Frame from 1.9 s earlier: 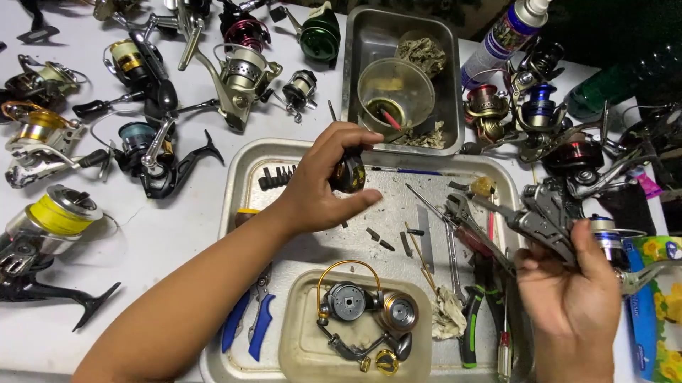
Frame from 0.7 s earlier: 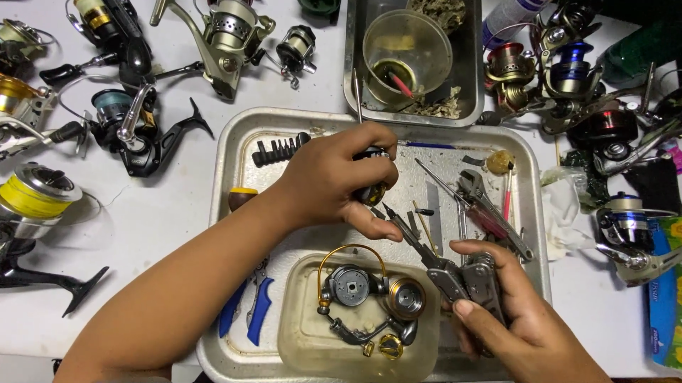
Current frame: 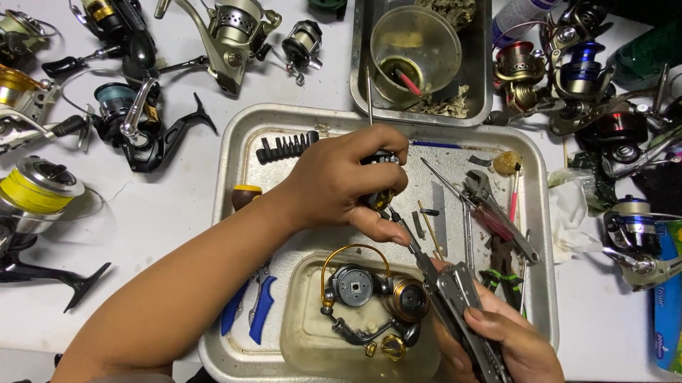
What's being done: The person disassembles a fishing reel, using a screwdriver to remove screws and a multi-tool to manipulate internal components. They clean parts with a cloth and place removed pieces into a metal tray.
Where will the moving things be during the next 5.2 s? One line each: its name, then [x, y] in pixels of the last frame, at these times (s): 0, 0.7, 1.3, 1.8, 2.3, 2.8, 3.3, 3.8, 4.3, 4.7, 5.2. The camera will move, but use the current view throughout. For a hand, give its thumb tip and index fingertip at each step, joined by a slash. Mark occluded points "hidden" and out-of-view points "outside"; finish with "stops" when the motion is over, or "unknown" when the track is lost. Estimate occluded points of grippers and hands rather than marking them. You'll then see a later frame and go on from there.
black and gold reel body with shaft: [378, 181] [380, 193] [383, 200] [381, 199] [382, 203] [384, 206] [396, 215] [395, 211] stops
silver multi-tool: [458, 309] [439, 317] [440, 325] [438, 325] [436, 327] [438, 332] [445, 337] [445, 335] [442, 330] [446, 333] [442, 336]
left hand: [406, 243]/[390, 189] [404, 260]/[391, 203] [404, 268]/[393, 208] [401, 269]/[394, 205] [401, 276]/[394, 211] [400, 278]/[394, 217] [413, 291]/[395, 226] [413, 290]/[400, 222] [412, 282]/[401, 223] [416, 274]/[402, 217] [410, 280]/[403, 218]
right hand: [469, 312]/[429, 265] [460, 329]/[407, 291] [458, 333]/[414, 302] [455, 334]/[405, 306] [456, 341]/[406, 303] [457, 345]/[407, 303] [462, 345]/[414, 317] [466, 348]/[412, 301] [457, 341]/[423, 303] [458, 335]/[408, 324] [459, 346]/[416, 327]

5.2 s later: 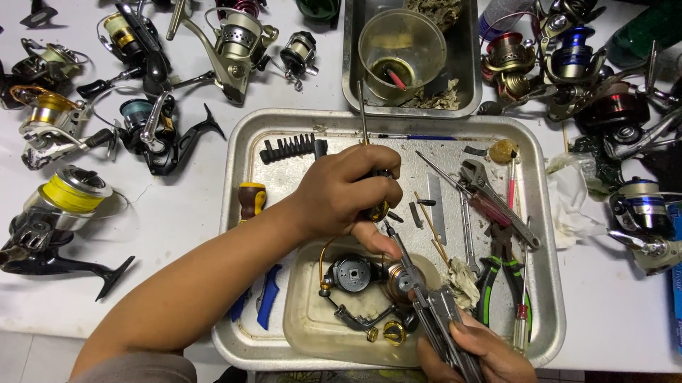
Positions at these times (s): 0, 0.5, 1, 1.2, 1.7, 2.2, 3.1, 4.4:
silver multi-tool: [438, 316] [440, 319] [442, 320] [441, 320] [440, 320] [440, 322] [443, 325] [454, 301]
left hand: [394, 255]/[388, 199] [397, 261]/[390, 204] [396, 260]/[389, 202] [395, 262]/[391, 203] [393, 260]/[387, 204] [391, 265]/[387, 208] [401, 268]/[396, 210] [407, 236]/[389, 199]
right hand: [454, 324]/[414, 309] [453, 325]/[421, 324] [455, 326]/[415, 309] [455, 326]/[415, 311] [455, 329]/[413, 301] [454, 328]/[410, 303] [456, 331]/[418, 301] [472, 311]/[433, 278]

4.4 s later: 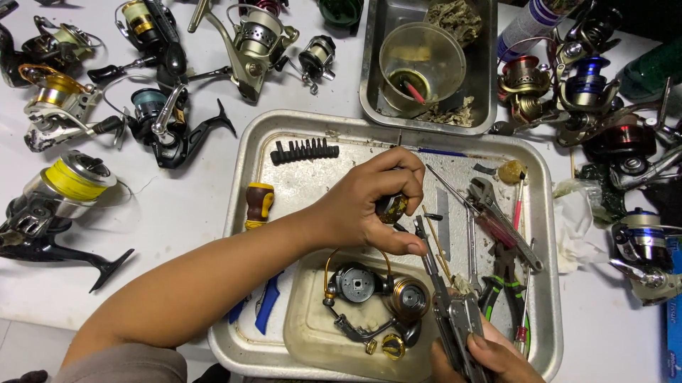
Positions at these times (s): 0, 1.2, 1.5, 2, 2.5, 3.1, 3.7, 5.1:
black and gold reel body with shaft: [391, 202] [388, 194] [383, 190] [383, 192] [384, 193] stops
silver multi-tool: [457, 319] [492, 322] [532, 284] [505, 272] stops
left hand: [422, 253]/[405, 214] [416, 235]/[406, 204] [420, 214]/[401, 200] [419, 208]/[400, 204] [420, 209]/[401, 203] [420, 208]/[402, 203] stops
right hand: [475, 331]/[435, 293] [498, 338]/[477, 294] [513, 290]/[541, 263] [485, 275]/[516, 250] stops

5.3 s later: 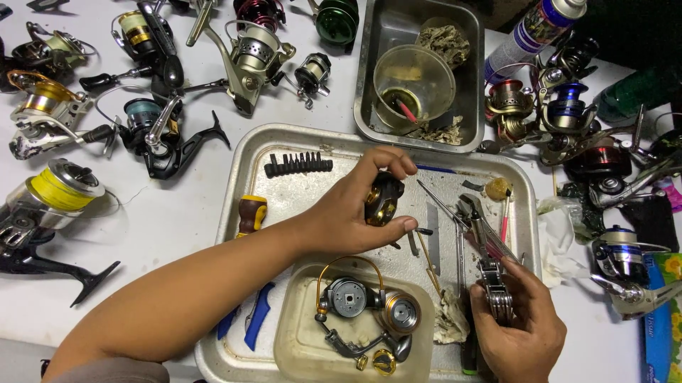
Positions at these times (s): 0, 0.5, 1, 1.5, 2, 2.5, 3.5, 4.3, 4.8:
black and gold reel body with shaft: [382, 201] [379, 204] [378, 206] [377, 207] [376, 207] [386, 197] [370, 164] [382, 176] [389, 188]
silver multi-tool: [494, 288] [495, 290] [495, 290] [492, 290] [489, 291] [489, 296] [479, 284] [485, 302] [485, 302]
black screwdriver bit: [424, 231] [424, 231] [424, 231] [424, 231] [424, 231] [424, 231] [424, 231] [430, 229] [423, 199]
left hand: [411, 223]/[403, 176] [413, 234]/[398, 199] [412, 237]/[397, 202] [410, 239]/[397, 201] [410, 238]/[395, 200] [416, 227]/[430, 218] [397, 178]/[395, 162] [407, 196]/[408, 178] [410, 211]/[418, 185]
right hand: [475, 287]/[506, 261] [474, 288]/[505, 262] [473, 288]/[505, 261] [474, 287]/[504, 261] [470, 285]/[499, 258] [439, 314]/[476, 263] [440, 296]/[478, 270] [433, 235]/[434, 228] [426, 208]/[426, 194]

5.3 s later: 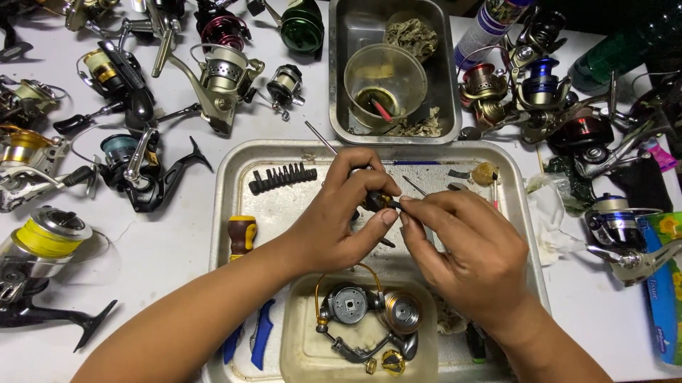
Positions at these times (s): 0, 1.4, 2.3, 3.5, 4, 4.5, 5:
black and gold reel body with shaft: [370, 196] [364, 188] [361, 185] [353, 175] [350, 175] stops
black screwdriver bit: [396, 205] [401, 210] [399, 203] [386, 186] [384, 182] [381, 181] [378, 178]
adjustable wrench: [478, 220] [478, 220] [478, 220] [478, 220] [481, 220] [482, 221] [505, 188]
left hand: [392, 212]/[396, 190] [394, 214]/[400, 201] [387, 203]/[392, 194] [374, 186]/[375, 178] [373, 183]/[375, 178] [368, 183]/[374, 177] [367, 180]/[372, 173]
right hand: [408, 212]/[405, 202] [408, 221]/[406, 216] [441, 222]/[471, 187] [441, 244]/[457, 250] [503, 237]/[505, 239] [499, 230]/[492, 222] [525, 205]/[516, 203]

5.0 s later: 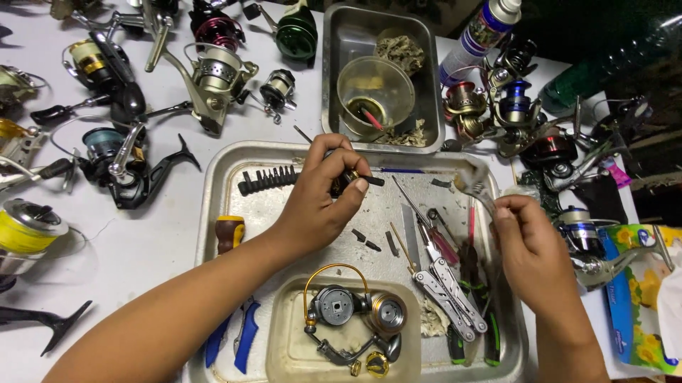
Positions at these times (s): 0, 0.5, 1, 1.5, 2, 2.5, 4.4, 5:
black and gold reel body with shaft: [342, 179] [342, 183] [348, 186] [358, 197] [365, 201] [367, 203] [344, 181] [366, 200]
black screwdriver bit: [373, 181] [376, 179] [382, 184] [393, 204] [407, 216] [404, 217] [372, 182] [412, 215]
adjustable wrench: [485, 197] [439, 204] [529, 232] [466, 201] [458, 219] [450, 218] [448, 195] [468, 206]
left hand: [363, 182]/[366, 177] [365, 181]/[369, 176] [370, 185]/[375, 180] [381, 205]/[386, 198] [390, 224]/[392, 203] [393, 224]/[394, 205] [366, 184]/[372, 178] [388, 220]/[393, 201]
right hand: [503, 212]/[495, 210] [449, 225]/[428, 221] [488, 303]/[480, 252] [416, 230]/[431, 201] [417, 229]/[422, 220] [415, 226]/[419, 220] [437, 224]/[425, 229] [425, 224]/[430, 218]

